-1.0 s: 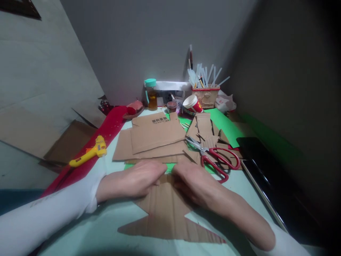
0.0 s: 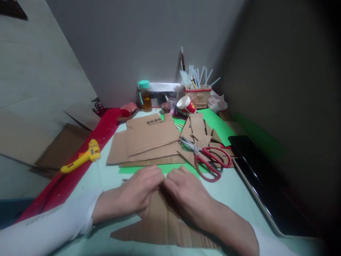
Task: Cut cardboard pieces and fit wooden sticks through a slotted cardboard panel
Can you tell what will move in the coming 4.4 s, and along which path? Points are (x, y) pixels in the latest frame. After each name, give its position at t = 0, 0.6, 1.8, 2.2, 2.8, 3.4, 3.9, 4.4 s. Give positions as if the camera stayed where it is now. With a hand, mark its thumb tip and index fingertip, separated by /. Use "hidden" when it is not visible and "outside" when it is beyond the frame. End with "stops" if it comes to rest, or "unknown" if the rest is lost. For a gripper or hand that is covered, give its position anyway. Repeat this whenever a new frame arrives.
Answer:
zigzag cardboard cutout: (160, 219) (159, 218) (158, 178) (169, 213) (162, 218) (163, 218) (157, 229) (164, 227)
left hand: (154, 186)/(161, 192) (143, 190)/(147, 198) (138, 176)/(138, 177) (130, 219)/(102, 247) (161, 191)/(154, 188) (158, 191)/(156, 189) (151, 199)/(156, 203) unknown
right hand: (167, 189)/(165, 192) (172, 192)/(171, 199) (213, 181)/(202, 160) (181, 185)/(177, 189) (172, 198)/(180, 197) (180, 195)/(180, 198) (180, 205)/(175, 209) (185, 203)/(184, 209)

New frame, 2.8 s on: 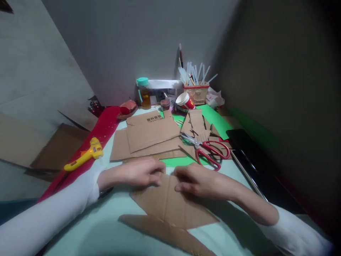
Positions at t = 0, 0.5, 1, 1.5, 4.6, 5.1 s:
zigzag cardboard cutout: (168, 208) (170, 204) (166, 216) (176, 218) hidden hidden
left hand: (165, 184)/(158, 181) (163, 184)/(160, 182) (156, 192)/(161, 195) unknown
right hand: (176, 189)/(184, 188) (183, 186)/(183, 189) (184, 195)/(179, 199) (189, 193)/(188, 199) unknown

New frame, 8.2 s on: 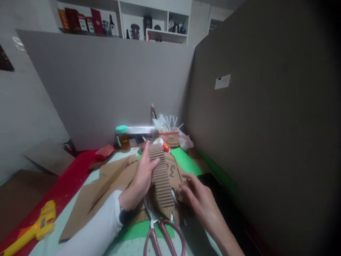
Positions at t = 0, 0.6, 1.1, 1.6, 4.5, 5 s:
zigzag cardboard cutout: (111, 185) (111, 185) (127, 185) (132, 189) (40, 201) (21, 211)
ribbed corrugated cardboard strip: (161, 178) (161, 212) (163, 214) hidden (163, 195) (163, 195)
left hand: (162, 157)/(149, 140) (159, 195)/(157, 164) (124, 174)/(123, 170) (129, 175)/(132, 173) (45, 157)/(70, 161) (67, 150)/(76, 165)
right hand: (182, 183)/(179, 176) (169, 187)/(173, 190) (167, 185)/(171, 190) (165, 178)/(166, 169) unknown

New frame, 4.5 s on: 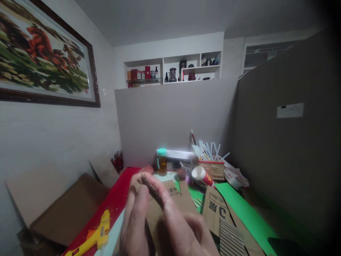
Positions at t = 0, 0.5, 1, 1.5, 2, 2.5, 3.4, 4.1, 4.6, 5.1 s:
zigzag cardboard cutout: (157, 220) (154, 226) (157, 233) (159, 225) (156, 219) (160, 215) (178, 210) (177, 203) (176, 200) (178, 204)
left hand: (144, 180)/(150, 184) (153, 176)/(157, 189) (140, 172)/(143, 185) (143, 166)/(146, 176) (137, 165)/(142, 174) (134, 167)/(135, 175) (148, 176)/(154, 182) unknown

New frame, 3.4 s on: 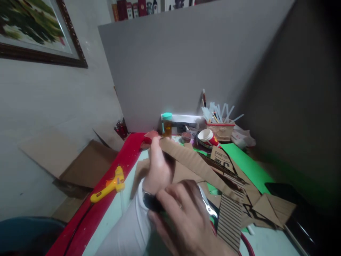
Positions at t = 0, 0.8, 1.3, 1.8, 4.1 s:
zigzag cardboard cutout: (197, 165) (191, 159) (188, 157) (193, 160) (234, 166)
right hand: (159, 210)/(157, 201) (169, 211)/(169, 196) (176, 209)/(172, 196) (174, 217)/(172, 198) (191, 206)/(189, 210)

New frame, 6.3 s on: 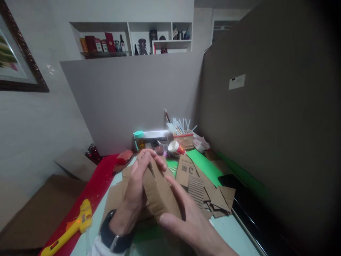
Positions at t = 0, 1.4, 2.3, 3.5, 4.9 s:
zigzag cardboard cutout: (160, 196) (178, 196) (181, 195) (174, 202) (175, 206)
left hand: (148, 152)/(156, 156) (163, 166)/(172, 163) (168, 165)/(173, 167) (161, 163)/(168, 164) (169, 174)/(167, 171)
right hand: (162, 217)/(163, 175) (173, 222)/(176, 180) (172, 200)/(176, 179) (171, 214)/(181, 178) (183, 212)/(183, 188)

